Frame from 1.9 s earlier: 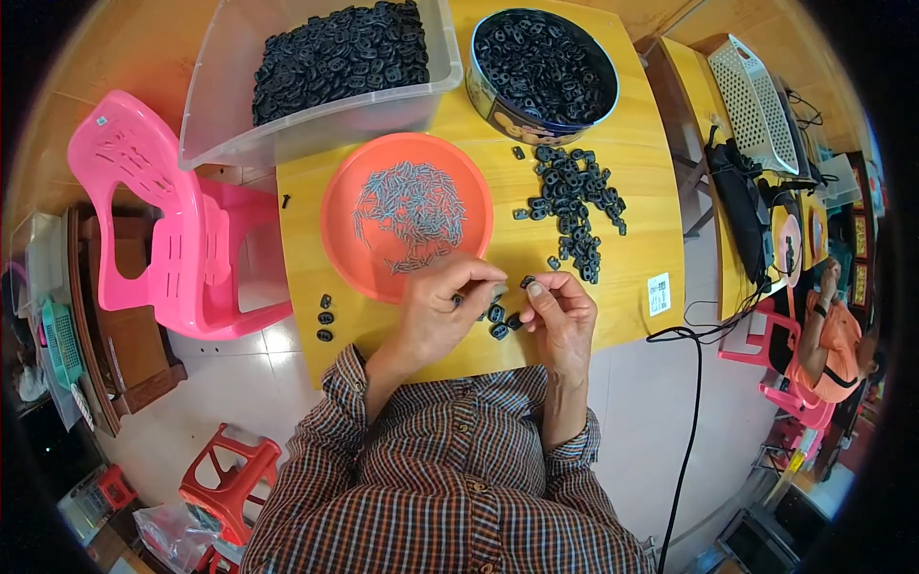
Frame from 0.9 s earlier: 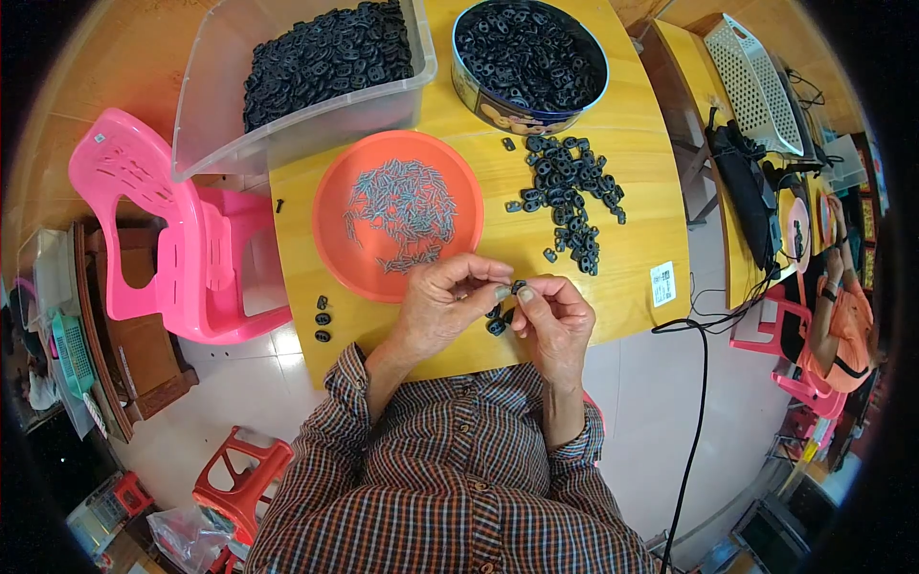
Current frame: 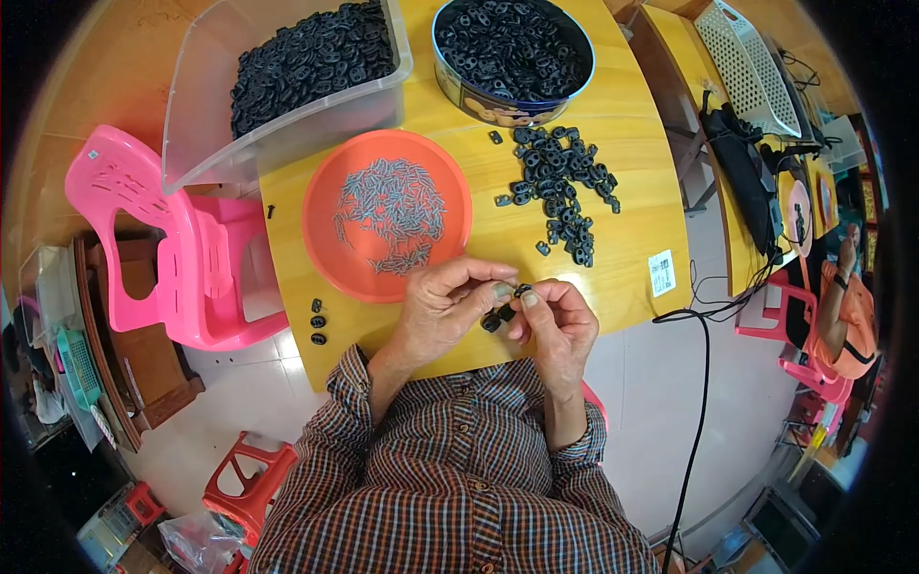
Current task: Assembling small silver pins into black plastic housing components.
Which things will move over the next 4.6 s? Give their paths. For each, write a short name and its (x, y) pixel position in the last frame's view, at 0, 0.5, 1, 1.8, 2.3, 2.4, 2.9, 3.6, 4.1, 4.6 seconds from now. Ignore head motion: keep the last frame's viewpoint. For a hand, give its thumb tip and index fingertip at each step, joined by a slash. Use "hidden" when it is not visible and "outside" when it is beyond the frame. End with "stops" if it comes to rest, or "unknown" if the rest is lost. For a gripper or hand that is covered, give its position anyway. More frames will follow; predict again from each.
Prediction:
small black plastic insert: (523, 290) (532, 290) (532, 289) (522, 292) (530, 290) (531, 288) (529, 288) (535, 284) (565, 279) (578, 276)
small silver pin: (515, 286) (524, 284) (527, 285) (527, 287) (526, 288) (527, 288) (527, 288) (533, 283) (564, 279) (576, 276)
left hand: (499, 289)/(506, 273) (508, 288)/(515, 268) (511, 288)/(519, 271) (507, 290)/(510, 272) (509, 288)/(517, 274) (509, 287)/(517, 273) (511, 288)/(516, 272) (512, 278)/(520, 262) (528, 259)/(534, 246) (551, 239)/(562, 224)
right hand: (532, 295)/(529, 296) (540, 293)/(536, 296) (540, 294)/(538, 296) (533, 298)/(529, 301) (537, 297)/(534, 302) (538, 296)/(534, 302) (536, 297)/(534, 302) (547, 290)/(540, 298) (573, 285)/(566, 290) (584, 282)/(577, 287)

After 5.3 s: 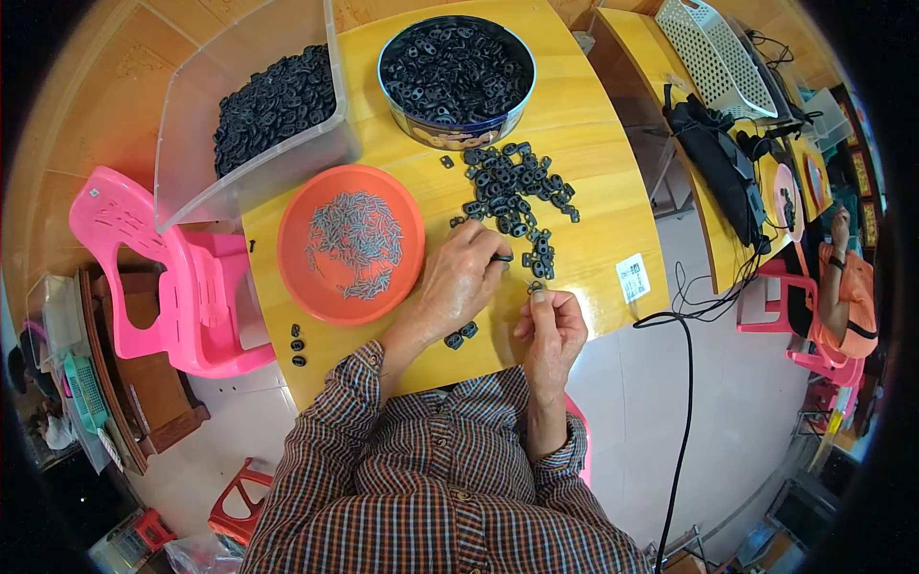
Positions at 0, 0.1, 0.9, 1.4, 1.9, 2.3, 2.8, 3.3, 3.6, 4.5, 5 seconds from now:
small black plastic insert: (536, 287) (535, 288) (519, 292) (515, 293) (513, 293) (511, 293) (511, 294) (506, 298) (502, 303) (495, 319) (501, 304)
black plastic oval housing: (503, 258) (504, 256) (497, 283) (500, 285) (501, 288) (501, 291) (501, 292) (497, 294) (494, 300) (490, 315) (492, 302)
left hand: (499, 263)/(501, 251) (499, 264)/(499, 253) (493, 296)/(501, 269) (493, 298)/(502, 272) (492, 302)/(501, 276) (492, 303)/(503, 277) (493, 305)/(504, 279) (492, 310)/(503, 284) (487, 311)/(498, 289) (479, 322)/(496, 305) (489, 314)/(501, 290)
right hand: (543, 294)/(538, 300) (542, 294)/(538, 301) (528, 298)/(523, 304) (523, 299)/(519, 306) unknown

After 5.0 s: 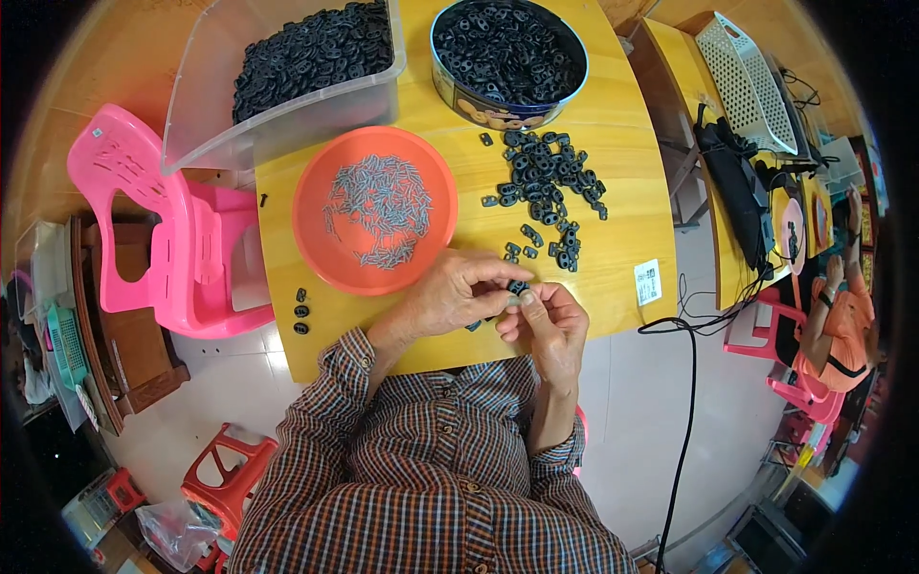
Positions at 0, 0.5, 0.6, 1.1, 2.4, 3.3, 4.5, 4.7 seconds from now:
left hand: (510, 299)/(526, 276) (508, 299)/(521, 275) (509, 298)/(521, 274) (510, 302)/(524, 277) (508, 294)/(525, 272) (514, 295)/(526, 275) (507, 276)/(532, 266) (507, 274)/(532, 265)
right hand: (531, 292)/(523, 296) (537, 295)/(530, 300) (537, 295)/(530, 300) (538, 293)/(532, 299) (537, 289)/(532, 293) (539, 287)/(533, 291) (548, 299)/(544, 300) (547, 299)/(545, 305)

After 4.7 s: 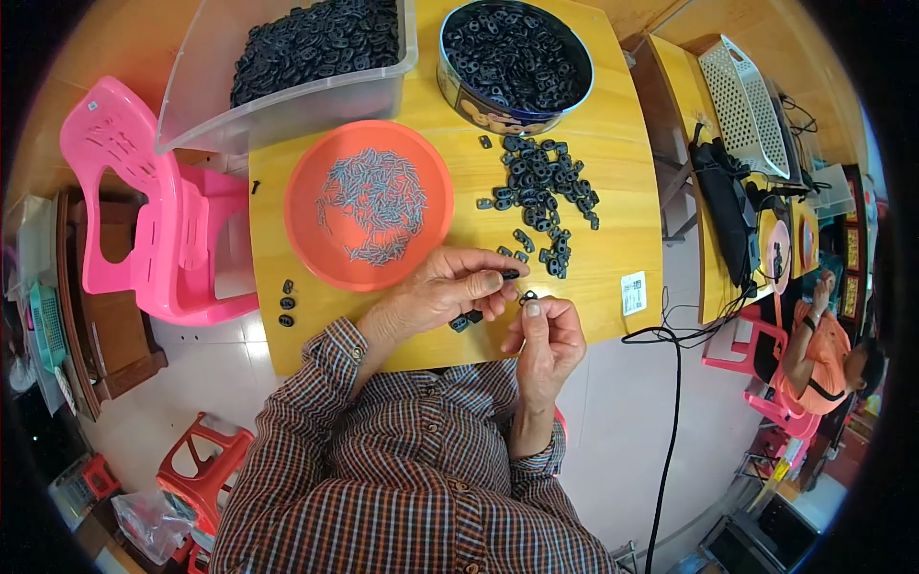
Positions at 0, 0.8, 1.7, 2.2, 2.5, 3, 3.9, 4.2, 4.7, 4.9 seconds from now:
black plastic oval housing: (510, 274) (509, 281) (512, 285) (512, 287) stops
left hand: (498, 277)/(523, 269) (500, 294)/(519, 266) (506, 300)/(521, 273) stops

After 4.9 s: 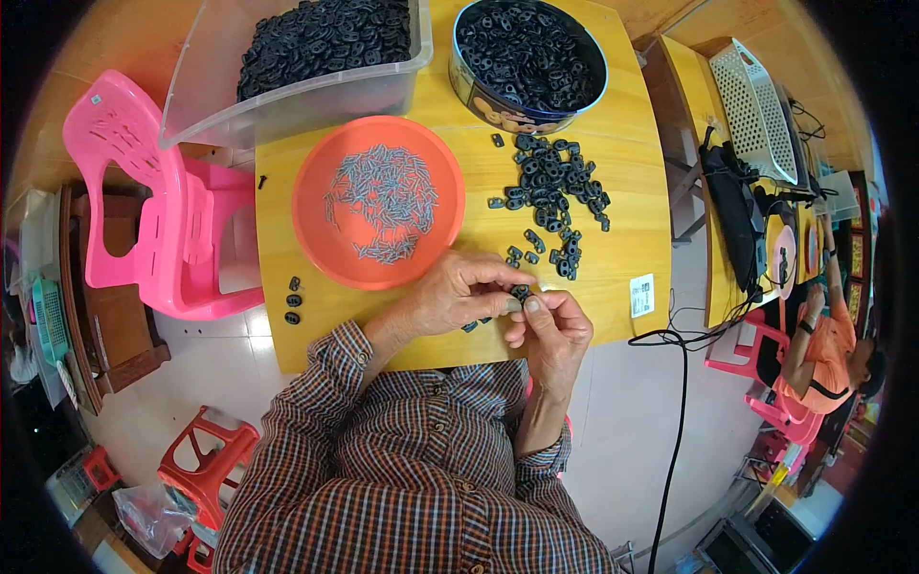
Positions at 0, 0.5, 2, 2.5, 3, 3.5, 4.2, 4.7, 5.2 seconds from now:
small black plastic insert: (526, 296) (525, 300) (529, 294) (525, 294) (544, 300) (547, 309) (574, 337) (579, 335) (580, 329)
black plastic oval housing: (518, 293) (519, 296) (522, 292) (519, 292) (521, 294) (524, 292) (556, 309) (557, 314) (564, 322)
left hand: (512, 303)/(529, 281) (508, 307)/(527, 286) (519, 306)/(531, 281) (513, 302)/(526, 283) (513, 307)/(528, 286) (519, 306)/(535, 280) (539, 309)/(566, 294) (544, 313)/(562, 299) (551, 330)/(569, 309)
right hand: (538, 302)/(532, 302) (535, 304)/(528, 307) (539, 297)/(530, 303) (538, 299)/(530, 301) (551, 307)/(541, 308) (554, 315)/(548, 313) (576, 343)/(582, 340) (582, 342)/(592, 338) (583, 338)/(594, 332)

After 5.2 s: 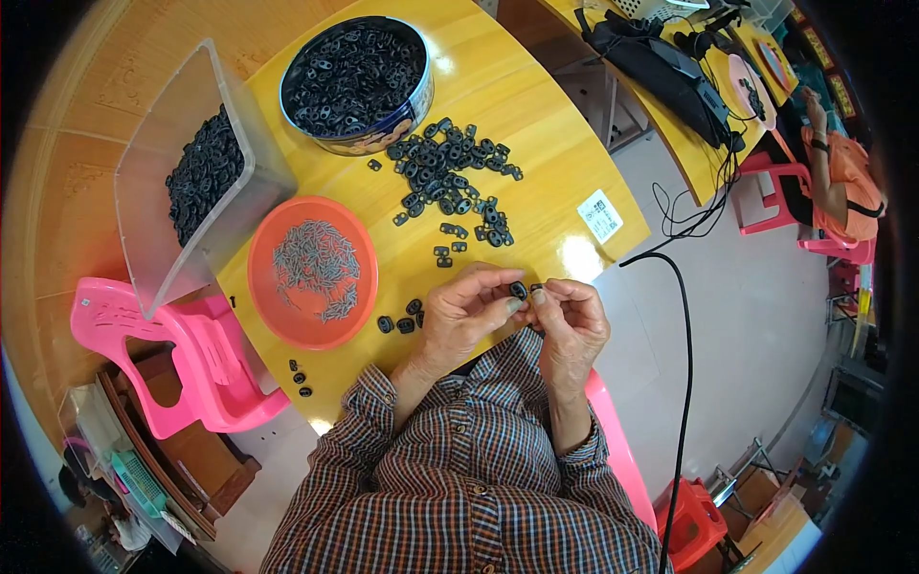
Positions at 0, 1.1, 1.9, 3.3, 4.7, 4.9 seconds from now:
black plastic oval housing: (518, 290) (518, 283) (516, 284) (513, 299) (498, 279) (499, 279)
left hand: (509, 303)/(517, 275) (512, 298)/(516, 270) (511, 299)/(514, 272) (502, 310)/(517, 285) (493, 296)/(503, 270) (492, 294)/(501, 267)
right hand: (543, 296)/(552, 285) (539, 290)/(540, 282) (537, 291)/(539, 282) (526, 305)/(530, 298) (534, 293)/(529, 289) (537, 293)/(531, 282)

